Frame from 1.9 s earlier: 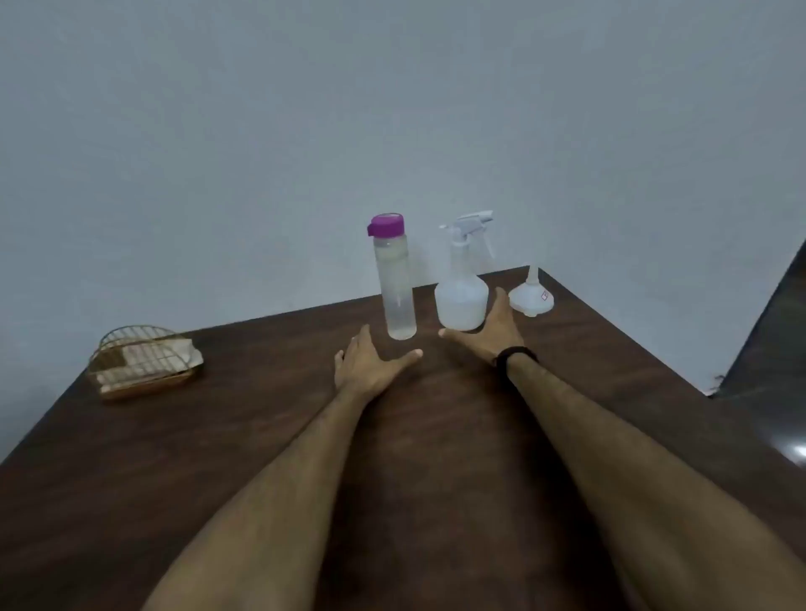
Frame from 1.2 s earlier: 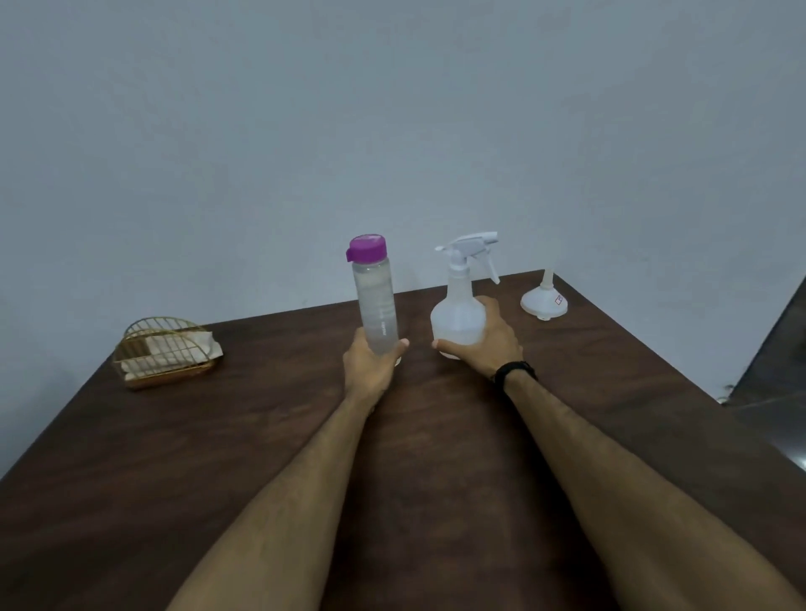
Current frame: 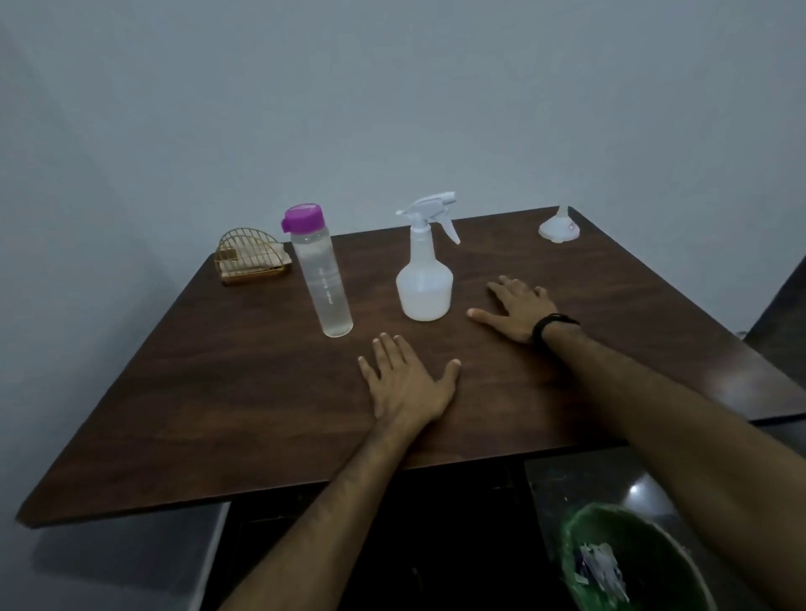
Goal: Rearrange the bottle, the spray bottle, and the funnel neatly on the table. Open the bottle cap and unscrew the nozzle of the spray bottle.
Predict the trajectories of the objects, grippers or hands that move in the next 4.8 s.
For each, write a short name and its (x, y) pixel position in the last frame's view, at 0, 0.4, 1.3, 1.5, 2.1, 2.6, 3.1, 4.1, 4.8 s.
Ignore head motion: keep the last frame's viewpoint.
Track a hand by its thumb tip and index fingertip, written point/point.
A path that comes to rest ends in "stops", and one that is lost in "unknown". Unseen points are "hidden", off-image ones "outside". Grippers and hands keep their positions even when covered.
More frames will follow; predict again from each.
white plastic funnel: (559, 227) (559, 227) (550, 229) (536, 247) (526, 294) stops
left hand: (453, 357)/(391, 334) (556, 338)/(517, 302) (532, 283)/(501, 262) (530, 282)/(498, 263) (486, 353)/(472, 318) (369, 320)/(369, 324) (319, 241)/(282, 225) (332, 223)/(294, 185) (328, 209)/(310, 205)
right hand: (470, 310)/(490, 282) (562, 293)/(588, 272) (533, 239)/(557, 225) (520, 257)/(540, 239) (504, 310)/(532, 285) (425, 308)/(435, 306) (315, 324)/(346, 277) (319, 323)/(332, 288) (319, 325)/(333, 289)

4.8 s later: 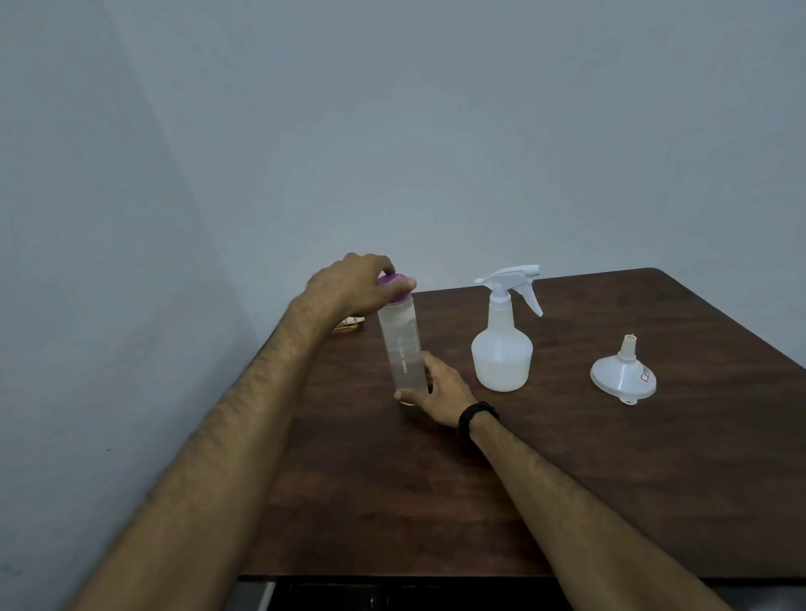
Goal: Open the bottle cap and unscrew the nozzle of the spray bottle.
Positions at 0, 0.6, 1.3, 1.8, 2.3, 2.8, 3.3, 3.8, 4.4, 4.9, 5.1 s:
purple bottle cap: (394, 285) (392, 286) (397, 288) (359, 273) (341, 426) (332, 428) stops
left hand: (413, 282)/(393, 276) (401, 304)/(411, 257) (406, 316)/(424, 267) (379, 272)/(356, 260) (358, 425)/(332, 398) (462, 443)/(449, 407) (503, 412)/(489, 383) (514, 291)/(490, 261) (523, 304)/(493, 288) (516, 311)/(496, 309) (506, 310)/(503, 305)
right hand: (393, 392)/(407, 354) (393, 392)/(407, 354) (396, 392)/(409, 354) (396, 391)/(408, 355) (392, 393)/(416, 359) (514, 359)/(531, 365) (479, 376)/(517, 325) (480, 385)/(503, 336) stops

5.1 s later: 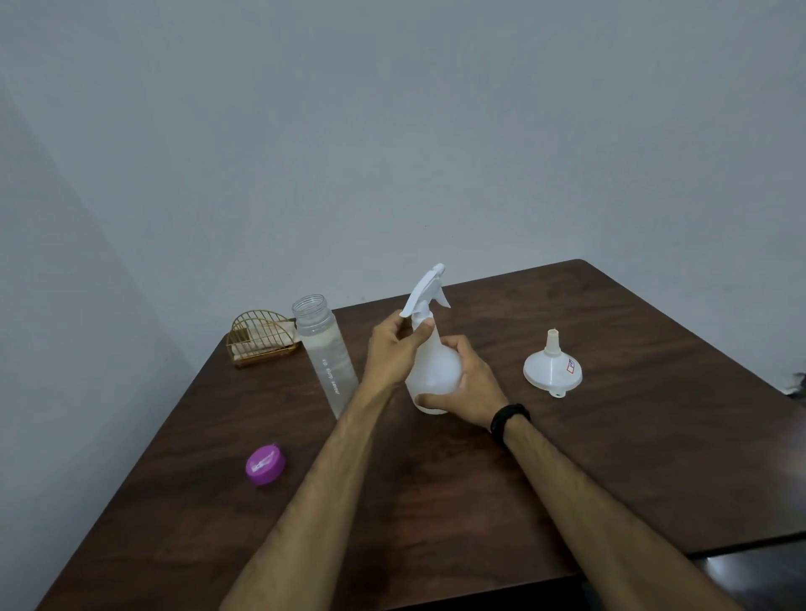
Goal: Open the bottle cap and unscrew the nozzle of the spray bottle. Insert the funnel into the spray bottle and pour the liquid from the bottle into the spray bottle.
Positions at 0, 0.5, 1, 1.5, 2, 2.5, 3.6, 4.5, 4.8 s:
white spray nozzle with tube: (424, 291) (422, 292) (426, 290) (410, 238) (330, 162) (231, 187) (254, 426) stops
left hand: (431, 320)/(427, 315) (439, 320)/(419, 320) (438, 315)/(417, 321) (420, 266)/(424, 276) (353, 163)/(367, 171) (254, 210)/(264, 204) (245, 430)/(231, 433) (424, 426)/(401, 400) (457, 383)/(393, 351)
right hand: (414, 398)/(437, 344) (414, 398)/(437, 343) (413, 398)/(437, 343) (415, 397)/(438, 342) (413, 398)/(436, 338) (404, 408)/(453, 332) (345, 467)/(366, 408) (457, 396)/(460, 395) (537, 354)/(573, 331)

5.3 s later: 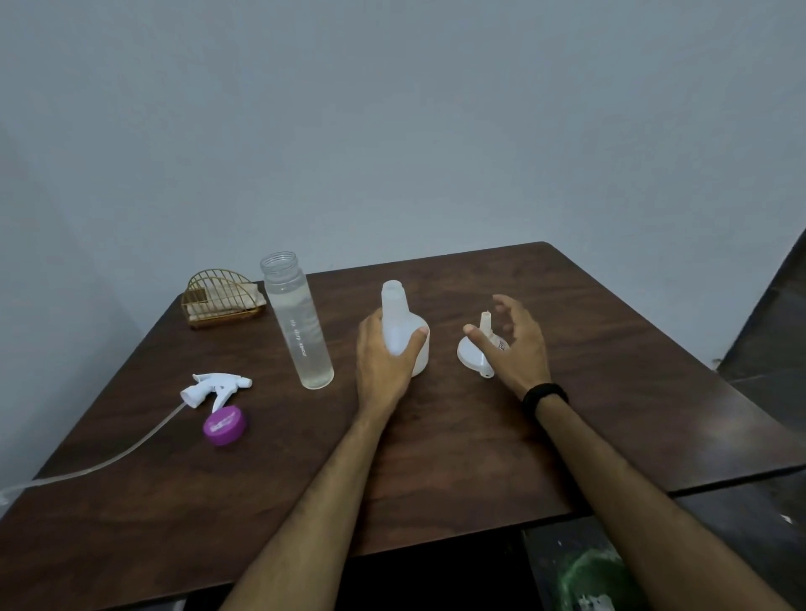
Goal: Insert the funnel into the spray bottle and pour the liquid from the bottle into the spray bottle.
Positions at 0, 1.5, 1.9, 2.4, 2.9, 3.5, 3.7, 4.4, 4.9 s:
clear water bottle: (298, 322) (298, 322) (298, 322) (298, 322) (298, 322) (298, 319) (299, 321) (293, 295) (290, 301)
white spray bottle body: (403, 339) (402, 340) (402, 340) (403, 341) (397, 343) (391, 352) stops
white plastic funnel: (480, 350) (436, 293) (419, 239) (399, 265) (384, 267) (377, 269) (385, 268) (372, 269) (376, 268)
left hand: (422, 329)/(390, 310) (420, 331)/(389, 312) (420, 331)/(389, 311) (419, 330)/(387, 308) (414, 333)/(367, 315) (331, 319)/(295, 307) (331, 322)/(292, 306) (324, 312)/(290, 291) (316, 317)/(287, 292)
right hand: (466, 328)/(491, 302) (428, 312)/(426, 316) (389, 264)/(394, 263) (373, 293)/(387, 272) (364, 297)/(382, 268) (354, 292)/(360, 293) (361, 294)/(367, 285) stops

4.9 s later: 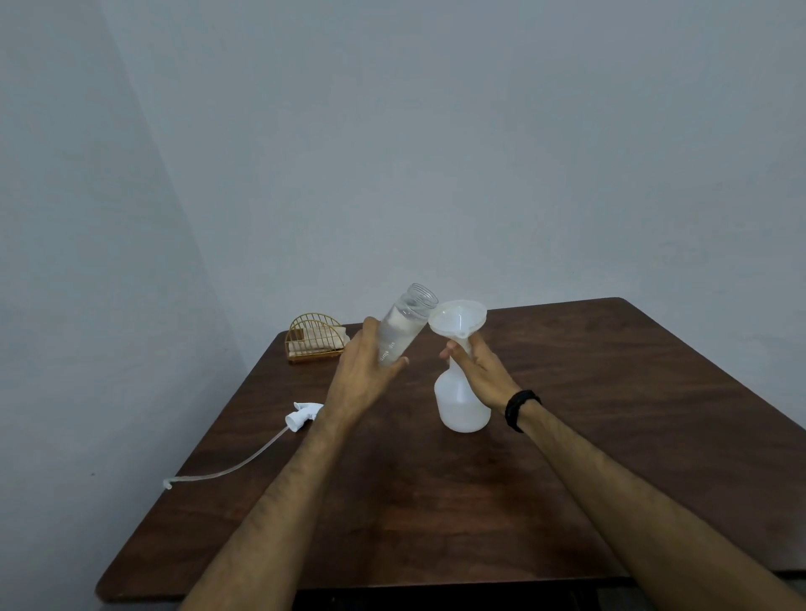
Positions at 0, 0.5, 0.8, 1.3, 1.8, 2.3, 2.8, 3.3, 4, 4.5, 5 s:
clear water bottle: (388, 344) (388, 347) (389, 347) (385, 344) (383, 340) (382, 338) (380, 335) (380, 332) stops
left hand: (407, 360)/(384, 337) (400, 364)/(383, 338) (404, 365)/(385, 337) (397, 362)/(381, 333) (394, 360)/(381, 327) (392, 357)/(381, 323) (389, 354)/(381, 319) (384, 352)/(380, 319) (380, 347)/(380, 316) stops
right hand: (449, 341)/(447, 331) (443, 343)/(455, 319) (436, 344)/(472, 294) (441, 343)/(474, 305) stops

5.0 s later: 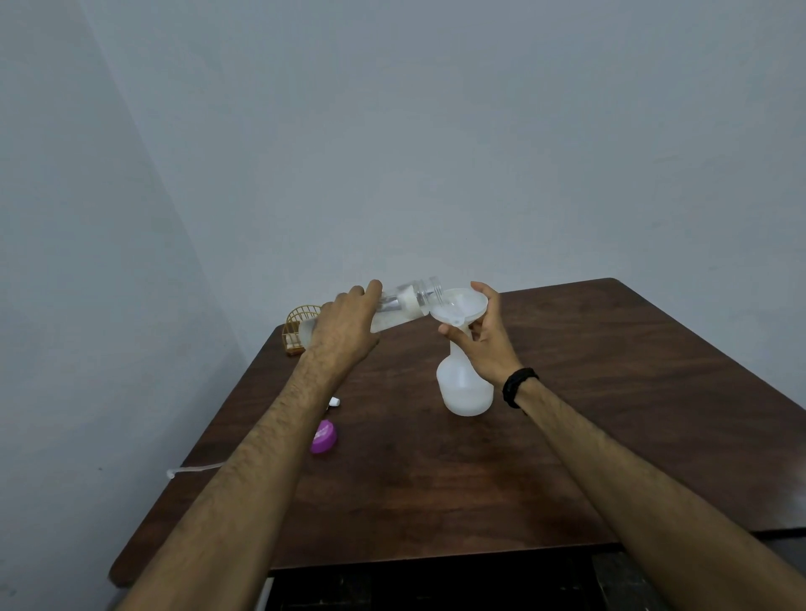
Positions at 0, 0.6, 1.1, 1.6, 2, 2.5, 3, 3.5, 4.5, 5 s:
clear water bottle: (371, 314) (371, 312) (371, 311) (371, 310) (373, 307) (373, 307) (372, 306) (371, 303) (371, 300) (371, 296)
left hand: (373, 331)/(374, 299) (371, 326)/(374, 293) (370, 324)/(375, 291) (368, 323)/(375, 292) (365, 321)/(376, 290) (365, 322)/(376, 291) (362, 321)/(376, 291) (358, 315)/(376, 285) (357, 311)/(377, 279) (357, 304)/(378, 275)

